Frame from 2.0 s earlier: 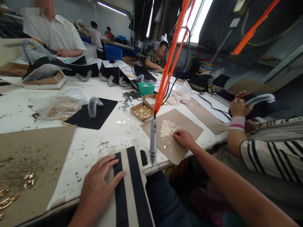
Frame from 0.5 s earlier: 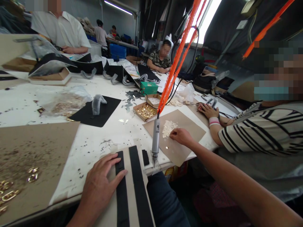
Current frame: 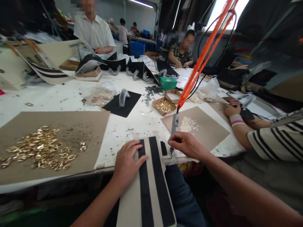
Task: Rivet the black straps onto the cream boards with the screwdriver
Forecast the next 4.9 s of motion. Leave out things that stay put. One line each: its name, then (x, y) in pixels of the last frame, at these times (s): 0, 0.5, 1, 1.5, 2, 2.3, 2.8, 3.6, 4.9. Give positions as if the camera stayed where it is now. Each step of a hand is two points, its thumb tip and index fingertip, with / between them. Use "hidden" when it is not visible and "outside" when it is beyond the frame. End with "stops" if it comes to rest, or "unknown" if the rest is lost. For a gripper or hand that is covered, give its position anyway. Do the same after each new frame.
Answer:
grey electric screwdriver: (174, 131) (174, 131) (174, 131) (174, 131) (174, 131) (174, 131) (174, 126) (152, 124) (166, 124)
right hand: (171, 142)/(171, 144) (153, 153)/(151, 150) (148, 149)/(148, 152) (143, 150)/(144, 151) (145, 148)/(143, 149) (178, 134)/(181, 131) (166, 127)/(166, 126) (133, 131)/(138, 136) (160, 124)/(163, 126)

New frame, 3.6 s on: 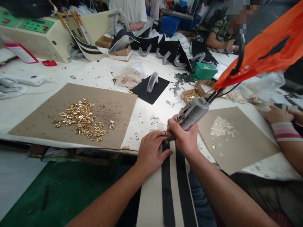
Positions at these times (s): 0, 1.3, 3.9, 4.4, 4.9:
cream board with black straps: (167, 188) (167, 188) (137, 205) (145, 179) (153, 184)
grey electric screwdriver: (188, 117) (205, 121) (206, 134) stops
gold metal buckle: (113, 126) (113, 126) (113, 126) (109, 131) (111, 120)
left hand: (171, 152)/(168, 140) (170, 150)/(168, 140) (133, 195)/(138, 196) (142, 182)/(143, 179) (151, 182)/(153, 178)
right hand: (168, 121)/(171, 127) (202, 119)/(202, 122) (94, 194)/(100, 182) (103, 138)/(104, 137) (106, 127)/(110, 127)

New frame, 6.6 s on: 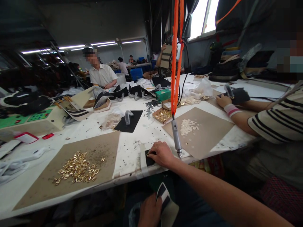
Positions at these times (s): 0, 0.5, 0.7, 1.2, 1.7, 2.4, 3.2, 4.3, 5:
cream board with black straps: (167, 204) (165, 201) (164, 201) (161, 202) (159, 204) (147, 217) (161, 212) (157, 190) (156, 184)
small round metal washer: hidden hidden hidden hidden hidden outside outside (157, 203) (155, 196)
left hand: (159, 197)/(162, 199) (156, 195)/(160, 196) (154, 195)/(159, 197) (151, 195)/(156, 194) (149, 197)/(156, 196) (132, 170)/(135, 169) (149, 179)/(148, 172) (145, 159)/(146, 158) (144, 157)/(145, 155)
right hand: (149, 155)/(149, 155) (148, 155)/(149, 155) (147, 157)/(147, 156) (146, 157)/(149, 158) (147, 157)/(147, 157) (151, 177)/(149, 172) (156, 173)/(154, 168) (150, 155)/(153, 157) (150, 154)/(153, 155)

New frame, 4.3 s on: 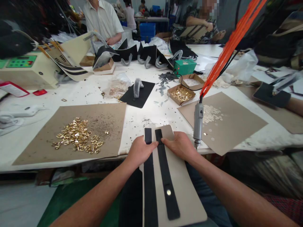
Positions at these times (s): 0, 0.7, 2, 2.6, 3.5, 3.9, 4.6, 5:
cream board with black straps: (168, 177) (168, 172) (165, 168) (168, 162) (165, 152) stops
small round metal washer: (169, 192) (169, 187) (166, 179) hidden hidden hidden hidden hidden
left hand: (157, 142)/(156, 141) (156, 140)/(155, 137) (155, 138)/(156, 136) (159, 138)/(159, 134) (160, 140)/(156, 134) stops
right hand: (163, 139)/(165, 141) (163, 137)/(165, 139) (161, 136)/(163, 139) (161, 135)/(163, 133) (218, 121)/(215, 121) (217, 122)/(214, 122) (217, 124)/(217, 126) (217, 123)/(215, 124)

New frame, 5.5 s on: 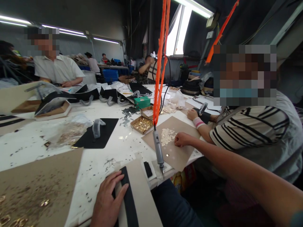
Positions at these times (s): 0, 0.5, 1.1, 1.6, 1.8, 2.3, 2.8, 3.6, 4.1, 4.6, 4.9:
left hand: (125, 184)/(124, 178) (125, 184)/(124, 178) (125, 183)/(123, 177) (125, 184)/(123, 177) (125, 183)/(123, 177) (124, 184)/(123, 178) (121, 192)/(122, 183) (125, 192)/(124, 182) stops
right hand: (178, 145)/(177, 147) (179, 146)/(179, 146) (175, 140)/(173, 141) (173, 141)/(173, 143) (172, 141)/(173, 142) (176, 144)/(174, 144) (176, 145)/(175, 146) (126, 182)/(126, 185) (127, 181)/(128, 183) (154, 153)/(161, 145) (151, 154)/(153, 153)

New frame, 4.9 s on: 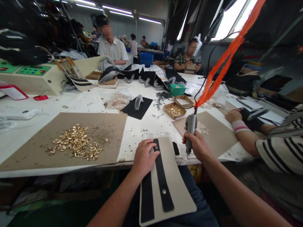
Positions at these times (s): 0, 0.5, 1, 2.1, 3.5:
cream board with black straps: (164, 178) (164, 178) (164, 178) (164, 178) (161, 136)
grey electric screwdriver: (190, 134) (165, 120) (164, 123) (172, 114) (194, 138)
left hand: (156, 151)/(157, 146) (157, 151)/(157, 147) (157, 151)/(157, 146) (157, 152)/(157, 146) (155, 158)/(151, 144)
right hand: (185, 133)/(185, 133) (151, 124)/(156, 128) (150, 129)/(155, 133) (160, 119)/(162, 126) (189, 140)/(179, 139)

